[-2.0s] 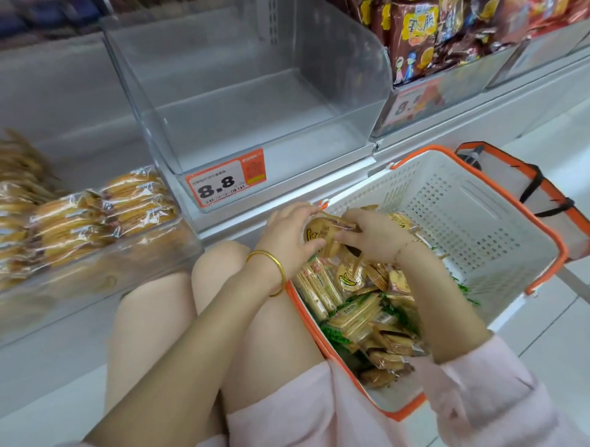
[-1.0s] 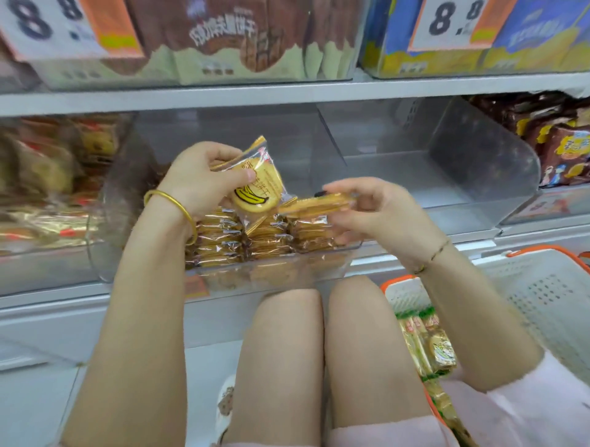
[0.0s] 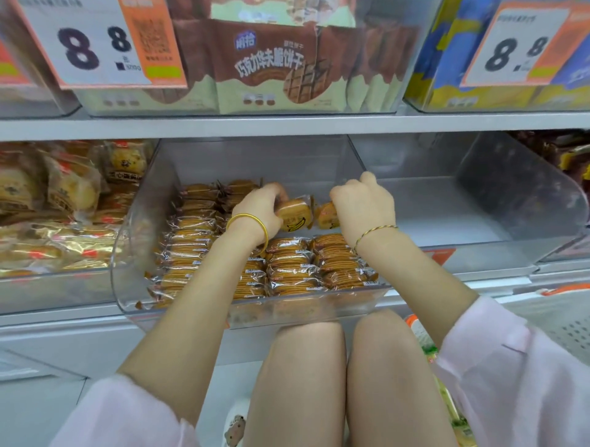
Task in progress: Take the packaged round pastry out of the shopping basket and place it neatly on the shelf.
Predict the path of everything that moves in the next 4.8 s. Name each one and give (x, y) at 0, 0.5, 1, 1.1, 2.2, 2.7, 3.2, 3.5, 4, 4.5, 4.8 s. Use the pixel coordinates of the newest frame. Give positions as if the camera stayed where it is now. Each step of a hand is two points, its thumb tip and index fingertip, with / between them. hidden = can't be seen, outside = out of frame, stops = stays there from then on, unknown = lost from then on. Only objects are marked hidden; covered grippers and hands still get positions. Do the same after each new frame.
round pastry in banana-print wrapper: (295, 214) (290, 225) (292, 230) (295, 232) (301, 233) (295, 231) (289, 230) stops
round pastry in banana-print wrapper: (328, 216) (322, 225) (321, 230) (320, 232) (319, 233) (343, 232) stops
round pastry in banana-print wrapper: hidden hidden hidden hidden hidden hidden hidden (541, 360) (471, 359) (479, 357) (490, 347)
round pastry in banana-print wrapper: hidden hidden hidden hidden hidden hidden hidden hidden (482, 390) (475, 391) (496, 351)
left hand: (276, 218)/(288, 202) (265, 227)/(281, 214) (273, 225)/(284, 218) (277, 226)/(286, 221) (275, 225)/(296, 209) (327, 239)/(347, 224) (470, 347)/(486, 352) (467, 344)/(488, 348) (463, 346)/(454, 320) (463, 340)/(462, 319) (471, 326)/(483, 307)
right hand: (357, 208)/(344, 203) (348, 223)/(338, 217) (348, 225)/(337, 220) (347, 226)/(334, 223) (343, 229)/(328, 219) (400, 249)/(375, 221) (536, 387)/(533, 377) (546, 374)/(548, 367) (500, 360)/(489, 347) (484, 384)/(476, 367) (480, 344)/(481, 332)

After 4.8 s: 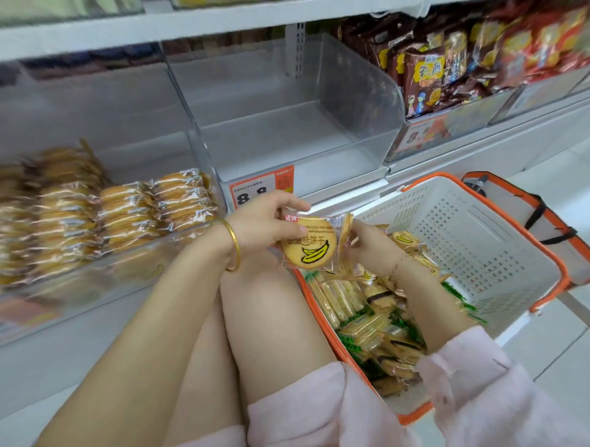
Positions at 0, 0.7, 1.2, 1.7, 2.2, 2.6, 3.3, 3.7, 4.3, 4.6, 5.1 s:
round pastry in banana-print wrapper: (310, 243) (90, 135) (126, 177) (137, 185) (131, 182) (117, 183) stops
round pastry in banana-print wrapper: (347, 247) (122, 126) (152, 167) (162, 178) (158, 175) (170, 169) stops
round pastry in banana-print wrapper: hidden hidden hidden hidden hidden hidden (407, 284) (374, 265) (341, 268) (326, 246) (177, 198)
round pastry in banana-print wrapper: hidden hidden hidden hidden hidden hidden hidden hidden (390, 286) (363, 267) (268, 223)
left hand: (305, 231)/(314, 211) (65, 139)/(48, 114) (94, 178)/(104, 163) (89, 184)/(112, 174) (78, 180)/(106, 161) (213, 218)/(234, 197) (353, 282)/(366, 281) (368, 263)/(368, 271) (340, 272)/(332, 259) (320, 251)/(322, 237) (171, 193)/(181, 177)
right hand: (338, 246)/(338, 236) (139, 124)/(110, 103) (176, 160)/(157, 154) (172, 169)/(158, 165) (173, 170)/(152, 154) (277, 239)/(255, 218) (406, 307)/(403, 281) (395, 279)/(390, 263) (369, 306)/(369, 287) (374, 261)/(370, 250) (283, 229)/(264, 198)

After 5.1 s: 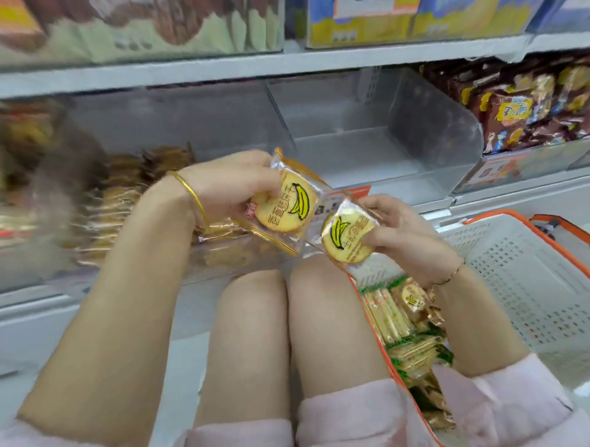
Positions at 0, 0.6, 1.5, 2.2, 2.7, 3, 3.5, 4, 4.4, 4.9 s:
round pastry in banana-print wrapper: (285, 202) (203, 133) (226, 177) (214, 175) stops
round pastry in banana-print wrapper: (348, 234) (246, 133) (244, 176) (256, 169) (256, 169) (256, 169) (256, 169) (256, 169) (256, 169) hidden
round pastry in banana-print wrapper: hidden hidden hidden hidden (465, 329) (460, 331) (437, 294) (377, 240) (364, 228) (316, 190)
round pastry in banana-print wrapper: hidden hidden hidden hidden hidden hidden hidden (391, 268) (388, 251) (356, 217)
left hand: (285, 198)/(288, 185) (196, 137)/(190, 115) (208, 174)/(223, 167) (266, 182)/(282, 174) (404, 294)/(420, 297) (402, 298)/(418, 302) (440, 298)/(430, 290) (371, 249)/(370, 236) (372, 238)/(366, 227) (316, 204)/(320, 191)
right hand: (365, 242)/(350, 211) (253, 130)/(243, 113) (260, 170)/(247, 159) (318, 191)/(292, 168) (483, 331)/(468, 305) (444, 349)/(474, 322) (416, 303)/(447, 268) (402, 253)/(405, 250) (400, 211)/(387, 237) (370, 226)/(368, 207)

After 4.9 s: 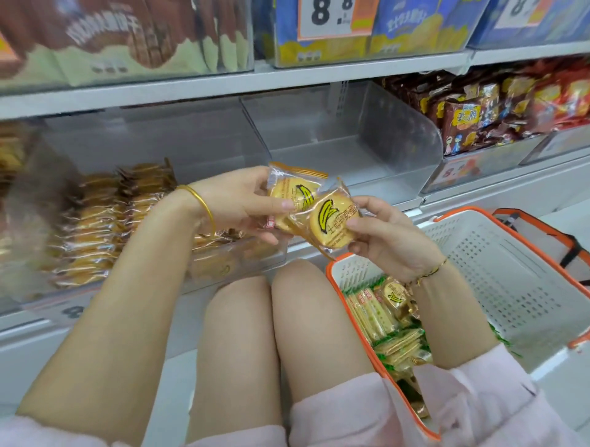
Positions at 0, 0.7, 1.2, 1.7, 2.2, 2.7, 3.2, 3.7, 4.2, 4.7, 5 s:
round pastry in banana-print wrapper: (294, 196) (181, 148) (197, 168) (199, 183) stops
round pastry in banana-print wrapper: (333, 219) (240, 158) (218, 159) (221, 180) (235, 176) stops
round pastry in banana-print wrapper: hidden hidden hidden hidden hidden hidden (395, 291) (386, 295) (374, 292) (377, 268) (348, 215)
round pastry in banana-print wrapper: hidden hidden hidden hidden hidden hidden hidden hidden (395, 286) (402, 279) (384, 241)
left hand: (295, 209)/(298, 197) (179, 145)/(173, 132) (190, 168)/(186, 157) (173, 187)/(190, 180) (189, 169)/(203, 155) (384, 282)/(399, 285) (371, 283)/(388, 285) (386, 283)/(372, 270) (371, 280)/(365, 271) (377, 256)/(370, 251) (339, 213)/(329, 194)
right hand: (346, 226)/(344, 209) (242, 152)/(252, 127) (236, 149)/(223, 137) (232, 175)/(222, 170) (252, 174)/(221, 147) (436, 316)/(421, 300) (412, 318)/(407, 293) (406, 287)/(404, 274) (396, 293)/(406, 285) (396, 283)/(402, 271) (373, 234)/(370, 222)

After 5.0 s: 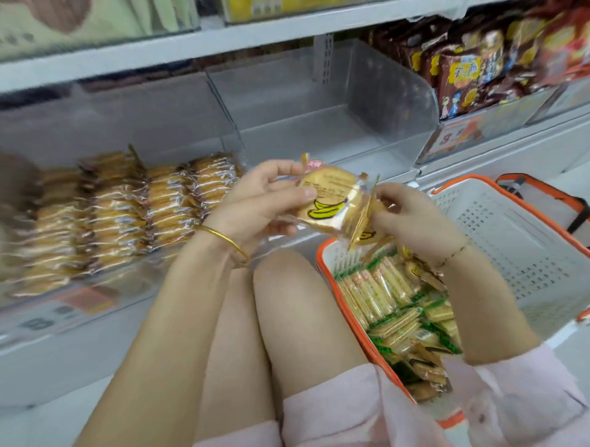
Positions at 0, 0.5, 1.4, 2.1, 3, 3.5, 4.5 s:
round pastry in banana-print wrapper: (329, 197) (135, 122) (168, 159) (174, 159) hidden hidden hidden
round pastry in banana-print wrapper: (371, 224) (173, 115) (182, 149) (178, 152) (209, 153) (209, 153) hidden
round pastry in banana-print wrapper: hidden hidden hidden hidden hidden (415, 331) (168, 193)
left hand: (312, 197)/(303, 175) (132, 134)/(108, 112) (142, 165)/(146, 143) (139, 166)/(158, 145) (394, 311)/(409, 314) (420, 326)/(423, 305) (152, 182)/(156, 180)
right hand: (357, 217)/(354, 203) (195, 111)/(169, 97) (199, 145)/(196, 149) (194, 146)/(184, 131) (427, 360)/(421, 323) (427, 324)/(426, 331) (256, 245)/(237, 201)

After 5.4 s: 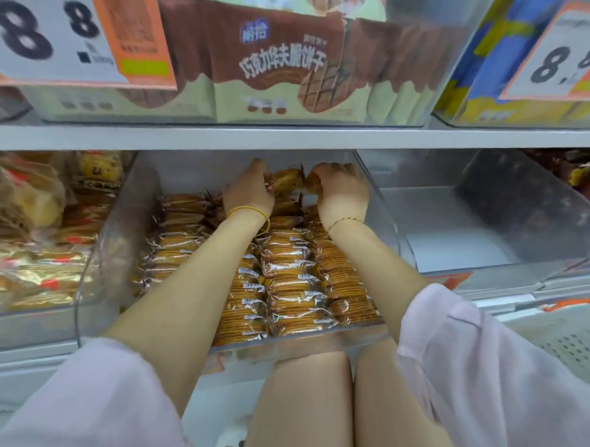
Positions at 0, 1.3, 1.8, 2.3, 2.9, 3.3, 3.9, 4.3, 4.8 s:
round pastry in banana-print wrapper: (285, 181) hidden (328, 230) (328, 230) (328, 230) (328, 230) (328, 230) (328, 230) hidden
round pastry in banana-print wrapper: (313, 182) (323, 202) (323, 202) (323, 202) (323, 202) (323, 202) (323, 202) (323, 202) hidden
round pastry in banana-print wrapper: outside outside outside outside (562, 397) (502, 406) (505, 392) (504, 380) (347, 291)
round pastry in banana-print wrapper: hidden hidden hidden (530, 403) (528, 401) (528, 400) (524, 402) (524, 410) (416, 294)
left hand: (269, 186)/(265, 174) (300, 207)/(320, 196) (502, 412)/(530, 425) (482, 409)/(495, 412) (506, 384)/(492, 390) (484, 384)/(480, 381) (490, 363)/(489, 368) (477, 344)/(479, 342) (323, 274)/(339, 238)
right hand: (329, 187)/(318, 173) (394, 219)/(367, 179) outside/(541, 428) outside (532, 424)/(541, 392) (539, 421)/(534, 395) (541, 399)/(539, 401) (532, 389)/(513, 378) (419, 290)/(399, 264)

